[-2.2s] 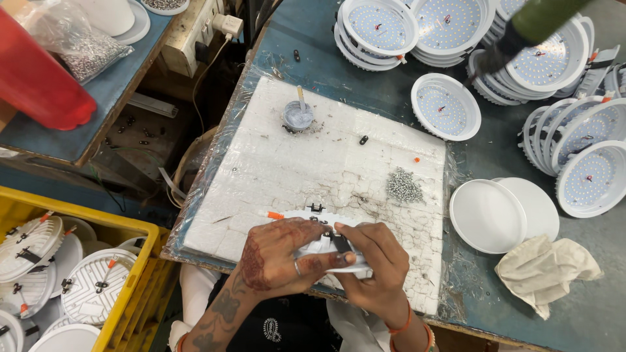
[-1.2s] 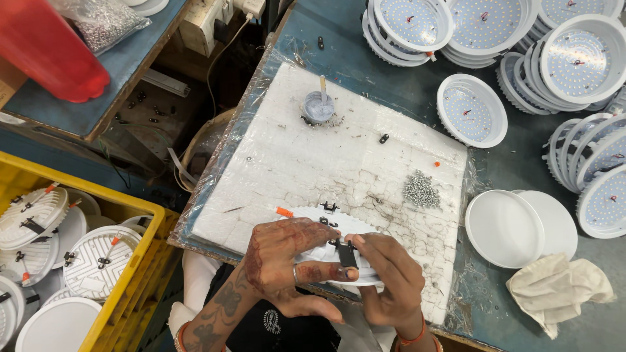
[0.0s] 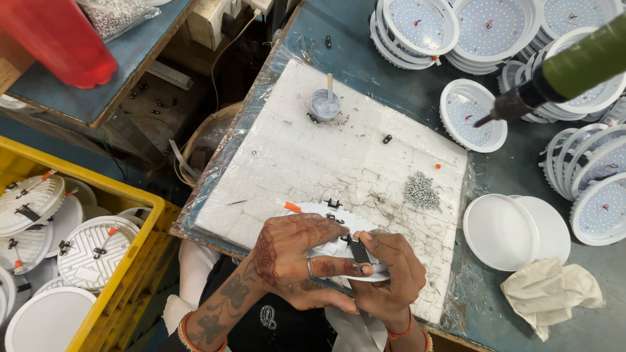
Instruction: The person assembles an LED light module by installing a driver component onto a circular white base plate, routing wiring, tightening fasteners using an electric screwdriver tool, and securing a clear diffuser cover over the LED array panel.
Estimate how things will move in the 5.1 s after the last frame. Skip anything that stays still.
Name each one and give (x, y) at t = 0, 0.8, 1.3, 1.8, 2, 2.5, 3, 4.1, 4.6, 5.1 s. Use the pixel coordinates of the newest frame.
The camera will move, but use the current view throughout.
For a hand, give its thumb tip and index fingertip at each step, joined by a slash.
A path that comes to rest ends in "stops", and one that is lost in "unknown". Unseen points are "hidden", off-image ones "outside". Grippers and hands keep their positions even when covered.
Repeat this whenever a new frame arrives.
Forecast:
round white LED light housing with black clips: (340, 241) (339, 239) (339, 237) (341, 236) (341, 236) (330, 237) (329, 236) (348, 197) (351, 230) (366, 245)
left hand: (353, 316)/(365, 265) (348, 309)/(358, 261) (349, 309)/(360, 261) (354, 304)/(363, 257) (356, 301)/(363, 258) (350, 294)/(348, 266) (348, 288)/(346, 260) (317, 212)/(271, 149) (351, 249)/(348, 196) (363, 260)/(374, 200)
right hand: (347, 253)/(366, 235) (336, 273)/(362, 232) (349, 257)/(363, 231) (352, 252)/(368, 229) (350, 251)/(367, 230) (346, 263)/(362, 238) (344, 259)/(358, 232) (363, 227)/(371, 208) (364, 249)/(371, 218) (367, 268)/(377, 224)

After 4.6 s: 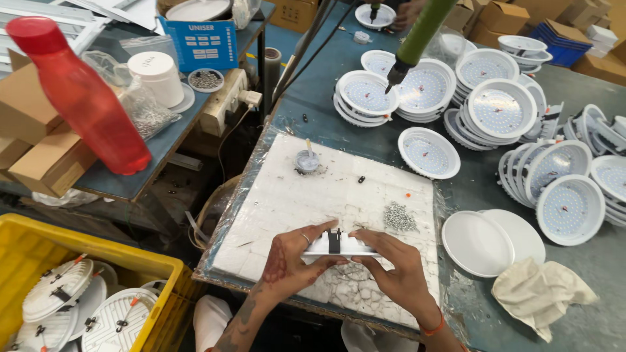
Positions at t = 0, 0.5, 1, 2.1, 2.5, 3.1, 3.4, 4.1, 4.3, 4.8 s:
round white LED light housing with black clips: (341, 244) (357, 251) (339, 249) (337, 223) (342, 233) (342, 233) (348, 229) (349, 233) (343, 239) (346, 238)
green electric screwdriver: (421, 34) (421, 34) (421, 34) (458, 50) (504, 151) (492, 173) (494, 202) (499, 175) (509, 170) (428, 22)
left hand: (344, 260)/(335, 218) (356, 270)/(355, 217) (342, 275)/(345, 231) (341, 235)/(334, 200) (354, 251)/(349, 220) (358, 255)/(353, 226) (359, 251)/(356, 223) (360, 258)/(360, 227) (357, 265)/(356, 238) (348, 258)/(344, 231)
right hand: (355, 260)/(354, 231) (357, 271)/(359, 235) (354, 247)/(352, 251) (489, 41)/(439, 38) (566, 188)/(449, 153) (545, 222)/(435, 185) (553, 254)/(444, 197) (605, 212)/(473, 178) (602, 202)/(490, 165) (421, 220)/(434, 207)

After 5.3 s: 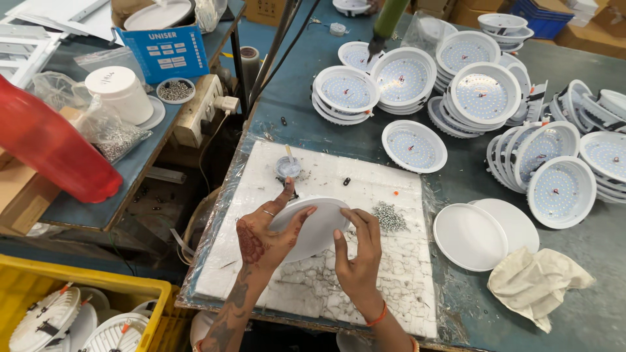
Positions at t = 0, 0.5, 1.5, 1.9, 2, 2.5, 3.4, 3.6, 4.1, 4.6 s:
round white LED light housing with black clips: (309, 224) (304, 224) (269, 223) (269, 223) (269, 223) (269, 223) (269, 223) (269, 223) (277, 216) (289, 224)
round frosted white diffuser cover: (310, 231) (306, 231) (336, 228) (334, 240) (335, 242) (340, 243) (347, 244) (346, 245) (377, 227) (340, 246)
left hand: (311, 211)/(293, 179) (298, 212)/(286, 179) (317, 260)/(297, 198) (310, 246)/(301, 223) (309, 246)/(299, 223) (307, 243)/(304, 226) (310, 250)/(308, 218) (313, 254)/(309, 220) (251, 212)/(227, 199) (271, 199)/(267, 184)
right hand: (338, 230)/(344, 211) (329, 232)/(342, 217) (377, 235)/(366, 211) (397, 243)/(361, 226) (398, 245)/(361, 230) (400, 245)/(360, 234) (406, 255)/(374, 229) (400, 257)/(373, 229) (415, 254)/(407, 219) (385, 264)/(376, 217)

